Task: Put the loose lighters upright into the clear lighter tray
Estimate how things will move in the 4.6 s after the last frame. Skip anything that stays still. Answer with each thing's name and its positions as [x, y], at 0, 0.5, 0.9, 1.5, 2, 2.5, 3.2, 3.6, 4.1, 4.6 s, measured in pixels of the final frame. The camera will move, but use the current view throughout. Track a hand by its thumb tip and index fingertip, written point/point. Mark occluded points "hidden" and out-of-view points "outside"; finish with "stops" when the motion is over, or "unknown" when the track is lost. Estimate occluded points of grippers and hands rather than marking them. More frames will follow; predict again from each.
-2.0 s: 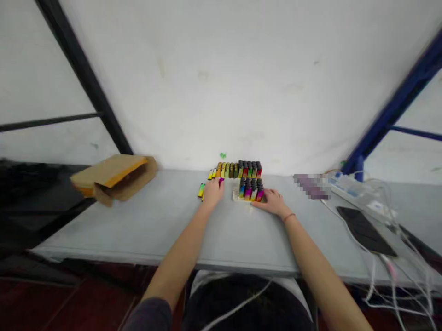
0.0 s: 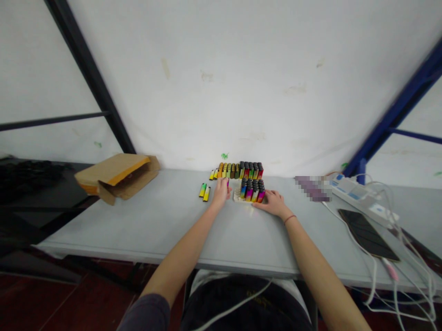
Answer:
purple and yellow lighter: [227, 185] [239, 191] [242, 193] stops
white and yellow lighter: [207, 194] [207, 194] [207, 194] [212, 190] [216, 187] [226, 189] [225, 187] [224, 186] [222, 186] [235, 184]
left hand: [227, 177]/[229, 182] [243, 190]/[243, 186] [245, 193]/[245, 189] [214, 191]/[211, 191] [215, 193]/[218, 188] [228, 179]/[228, 181] [222, 178]/[226, 188] [220, 178]/[224, 187] [218, 177]/[224, 184] [235, 182]/[236, 178]

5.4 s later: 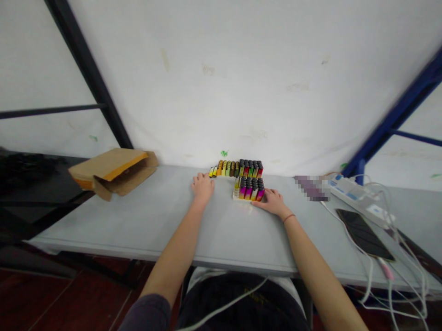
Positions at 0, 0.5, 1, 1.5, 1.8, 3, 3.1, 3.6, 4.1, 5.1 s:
green and yellow lighter: [207, 183] [210, 181] [221, 181] [217, 184] [215, 181] [218, 180] [219, 178] [229, 179] [236, 183] [236, 184]
left hand: [214, 181]/[213, 177] [214, 184]/[210, 186] [222, 172]/[223, 181] [212, 170]/[218, 182] [212, 174]/[216, 182] [217, 171]/[219, 177] [222, 173]/[221, 176] [228, 177]/[227, 175] [234, 182]/[235, 178] [227, 182]/[230, 174]

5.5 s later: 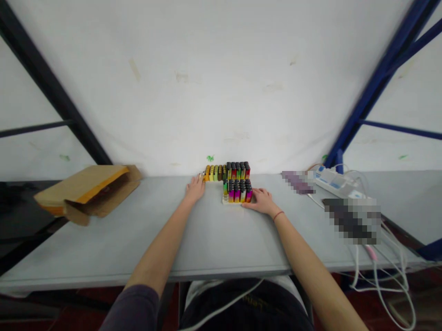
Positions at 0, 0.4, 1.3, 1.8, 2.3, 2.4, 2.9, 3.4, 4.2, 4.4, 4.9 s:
blue and yellow lighter: hidden hidden [207, 188] [222, 190] [216, 190] [216, 190] [214, 189] [218, 189] [232, 188] stops
white and yellow lighter: [203, 178] [203, 179] [200, 186] [198, 191] stops
left hand: [203, 183]/[202, 176] [205, 182]/[203, 176] [211, 190]/[207, 189] [221, 182]/[225, 186] [213, 179]/[218, 192] [213, 181]/[217, 193] [210, 184]/[215, 191] [215, 181]/[220, 188] [230, 188]/[231, 182] [229, 187]/[231, 183] [231, 187]/[233, 186]

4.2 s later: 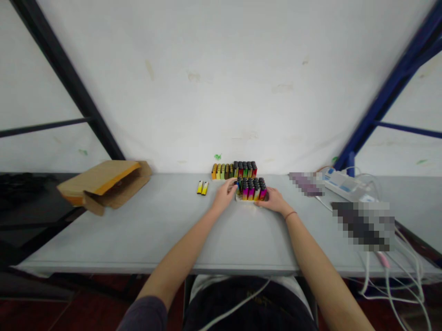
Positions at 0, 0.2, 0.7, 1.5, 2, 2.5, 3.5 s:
white and yellow lighter: [204, 188] [204, 188] [204, 188] [204, 188] [208, 186] [218, 186] [220, 189]
left hand: [237, 186]/[238, 181] [236, 185]/[238, 182] [237, 186]/[240, 184] [238, 186]/[242, 184] [211, 187]/[208, 188] [215, 178]/[219, 180] [218, 179]/[223, 181]

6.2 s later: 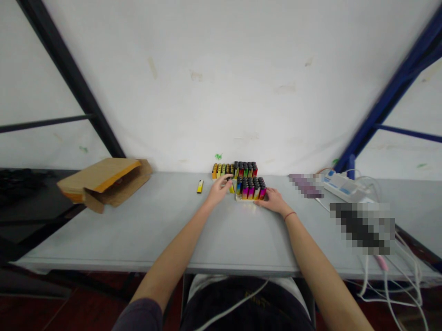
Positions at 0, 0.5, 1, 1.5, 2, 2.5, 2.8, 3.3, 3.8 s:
white and yellow lighter: [231, 186] [238, 191] stops
white and yellow lighter: [200, 187] [200, 187] [200, 187] [203, 182] [209, 179] [215, 184] stops
left hand: [232, 182]/[231, 178] [241, 190]/[242, 185] [217, 180]/[219, 176] [204, 185]/[203, 183] [211, 174]/[213, 179] [211, 173]/[217, 185] [215, 180]/[218, 187] stops

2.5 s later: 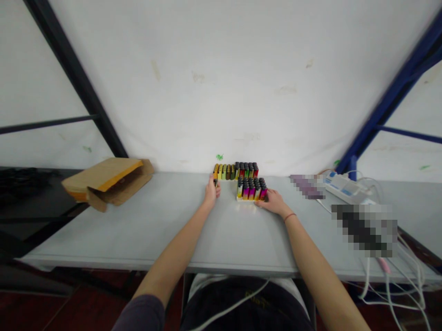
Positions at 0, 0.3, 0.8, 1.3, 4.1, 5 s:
clear lighter tray: [252, 193] [252, 193] [252, 193] [252, 193] [269, 174] [270, 174]
left hand: [212, 174]/[218, 185] [215, 181]/[219, 188] [215, 179]/[219, 187] [214, 178]/[220, 186] [236, 197]/[237, 193] [239, 199]/[240, 193]
right hand: [255, 202]/[259, 193] [255, 202]/[259, 194] [255, 202]/[259, 194] [255, 202]/[259, 194] [265, 184]/[275, 176] [249, 198]/[251, 189]

